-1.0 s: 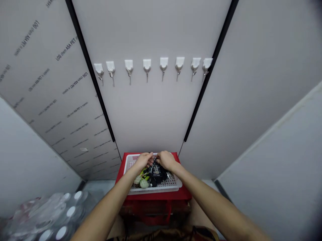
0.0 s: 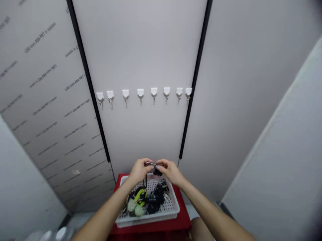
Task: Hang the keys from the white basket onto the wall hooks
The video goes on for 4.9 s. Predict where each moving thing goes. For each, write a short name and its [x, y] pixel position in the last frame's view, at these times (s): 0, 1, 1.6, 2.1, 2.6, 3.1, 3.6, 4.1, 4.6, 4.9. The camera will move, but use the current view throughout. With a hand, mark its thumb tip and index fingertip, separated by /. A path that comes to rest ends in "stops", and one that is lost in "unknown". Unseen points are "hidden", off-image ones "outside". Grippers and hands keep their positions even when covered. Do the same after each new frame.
black-headed keys on long metal clip: [155, 169] [185, 118] stops
small ring with black-headed key: hidden hidden hidden [157, 183] [158, 170] [179, 110] [179, 107] stops
left hand: [153, 167]/[154, 165] [168, 154]/[169, 151] [156, 195]/[159, 190] [154, 178]/[156, 181] [156, 165]/[156, 166] [180, 123]/[180, 113] [172, 135]/[172, 128] [154, 201]/[156, 193] [150, 191]/[153, 188] [151, 199]/[153, 198]
right hand: [157, 167]/[156, 166] [190, 110]/[188, 111] [164, 185]/[160, 184] [159, 183]/[158, 183] [160, 167]/[159, 167] [183, 104]/[182, 107] [183, 104]/[182, 104] [164, 196]/[160, 192] [162, 190]/[158, 184] [162, 188]/[160, 190]

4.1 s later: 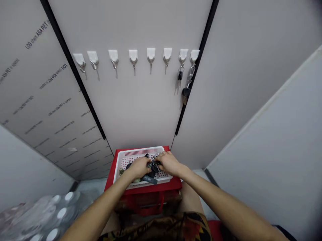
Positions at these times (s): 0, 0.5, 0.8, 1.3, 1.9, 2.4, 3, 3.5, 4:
large key bunch with silver clip: hidden hidden [154, 164] [156, 150] [150, 144] [166, 109] [165, 92] stops
fanned bunch of black-headed keys: hidden hidden hidden [160, 161] [160, 161] [160, 161] [160, 161] [160, 161] [153, 150]
left hand: [150, 171]/[152, 165] [146, 163]/[149, 160] [147, 170]/[149, 168] [157, 148]/[160, 144] [152, 140]/[153, 137] [165, 100]/[166, 100] [163, 83]/[165, 81] [140, 157]/[142, 154] [154, 155]/[153, 145]
right hand: [160, 166]/[156, 163] [158, 162]/[154, 157] [157, 160]/[155, 161] [155, 141]/[155, 142] [161, 140]/[158, 141] [166, 87]/[169, 93] [167, 68]/[167, 69] [160, 155]/[158, 154] [156, 148]/[156, 151]

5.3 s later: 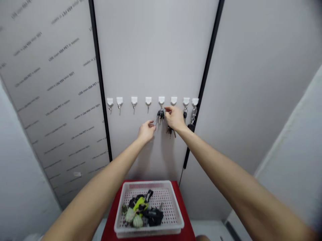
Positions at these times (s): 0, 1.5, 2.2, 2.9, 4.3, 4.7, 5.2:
strap keychain with green charms and tag: [136, 212] [163, 208] [171, 175] [151, 143] [143, 144] stops
pair of black-headed keys: hidden hidden [138, 199] [138, 199] [136, 190] [134, 137] [132, 114]
left hand: [154, 128]/[154, 123] [165, 184]/[163, 182] [164, 151]/[162, 148] [151, 120]/[152, 123] [136, 183]/[140, 178] [131, 142]/[130, 140] [130, 117]/[132, 110]
right hand: [167, 113]/[162, 110] [167, 178]/[160, 179] [162, 140]/[161, 134] [150, 111]/[149, 110] [139, 186]/[136, 186] [134, 132]/[133, 136] [134, 108]/[132, 109]

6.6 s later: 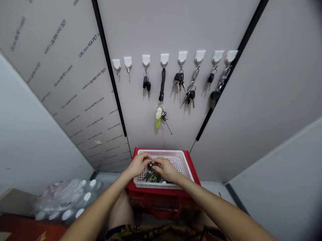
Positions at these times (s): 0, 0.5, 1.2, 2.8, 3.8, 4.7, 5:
keys with round wheel charm: [152, 172] [152, 149] [129, 90] [132, 92] stops
keys with black fob: [172, 178] [172, 178] [172, 178] [157, 151] [112, 84] [117, 82] [117, 82]
left hand: [149, 161]/[152, 161] [149, 146]/[151, 140] [124, 80]/[124, 76] [160, 158]/[161, 148] unknown
right hand: [154, 167]/[150, 166] [150, 139]/[150, 141] [130, 73]/[126, 71] [157, 146]/[159, 147] [124, 89]/[119, 83] [175, 97]/[182, 72] [160, 94]/[163, 90]

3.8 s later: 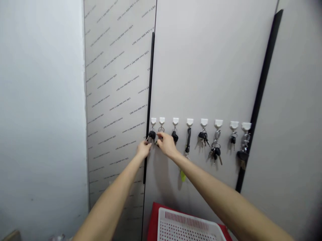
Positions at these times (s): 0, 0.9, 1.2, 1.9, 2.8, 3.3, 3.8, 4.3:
strap keychain with green charms and tag: [184, 170] [184, 170] [188, 165] [207, 157] outside stops
pair of black-headed keys: [175, 137] [175, 137] [175, 137] [175, 137] [175, 137] [176, 134] [177, 131] [181, 203]
keys with round wheel charm: [160, 139] [160, 139] [161, 140] [156, 125] [158, 130] [156, 116] [174, 186] outside
right hand: [160, 141]/[156, 136] [211, 161]/[212, 140] [190, 150]/[191, 145] [191, 135]/[191, 140] [179, 153]/[173, 151] [168, 132]/[162, 128] [178, 131]/[177, 131] [186, 203]/[182, 204]

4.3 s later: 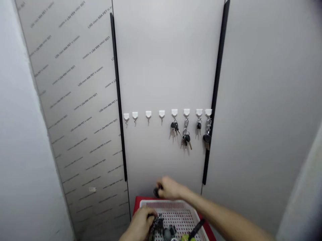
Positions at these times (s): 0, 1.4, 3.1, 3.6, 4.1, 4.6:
black-headed keys on long metal clip: [207, 137] [207, 137] [219, 114] [187, 218] hidden hidden
small ring with black-headed key: [199, 126] [200, 133] hidden hidden hidden hidden
large key bunch with silver clip: [186, 137] [187, 193] hidden hidden hidden hidden
keys with round wheel charm: [156, 226] hidden hidden hidden outside outside
left hand: [152, 220]/[157, 216] [181, 193]/[181, 199] [157, 233]/[160, 227] [160, 224]/[160, 223] [162, 150]/[169, 169] [162, 155]/[169, 177]
right hand: [160, 191]/[158, 192] [202, 129]/[200, 128] [223, 108]/[224, 107] [183, 204]/[182, 203] [186, 149]/[186, 168] [185, 152]/[185, 172]

